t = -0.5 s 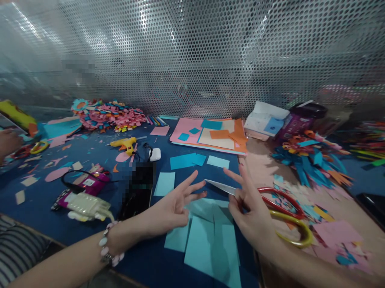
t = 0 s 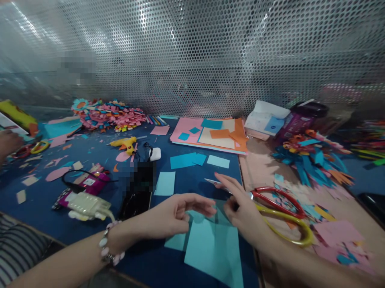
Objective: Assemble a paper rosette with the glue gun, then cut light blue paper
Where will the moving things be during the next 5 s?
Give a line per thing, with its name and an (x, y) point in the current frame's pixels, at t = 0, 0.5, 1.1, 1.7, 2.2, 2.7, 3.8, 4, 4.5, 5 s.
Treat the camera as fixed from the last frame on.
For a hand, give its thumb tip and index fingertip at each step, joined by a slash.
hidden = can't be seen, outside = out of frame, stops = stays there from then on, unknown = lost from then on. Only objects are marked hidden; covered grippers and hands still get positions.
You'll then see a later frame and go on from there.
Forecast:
light blue paper piece: (212, 250) (212, 250) (212, 250) (212, 250) (212, 250) (212, 250) (212, 248) (201, 237) (204, 208) (208, 208)
left hand: (185, 232)/(216, 205) (184, 231)/(216, 201) (186, 230)/(213, 197) (198, 221)/(180, 213) (197, 222)/(183, 214) (199, 232)/(191, 225) (200, 242)/(205, 212) (199, 237)/(203, 213) (196, 191)/(197, 184) (198, 198)/(202, 186)
right hand: (229, 203)/(214, 176) (229, 204)/(215, 174) (228, 204)/(216, 174) (220, 197)/(235, 207) (219, 197)/(233, 207) (220, 194)/(234, 204) (240, 233)/(217, 221) (218, 246)/(217, 239) (217, 215)/(217, 217) (211, 206)/(211, 188)

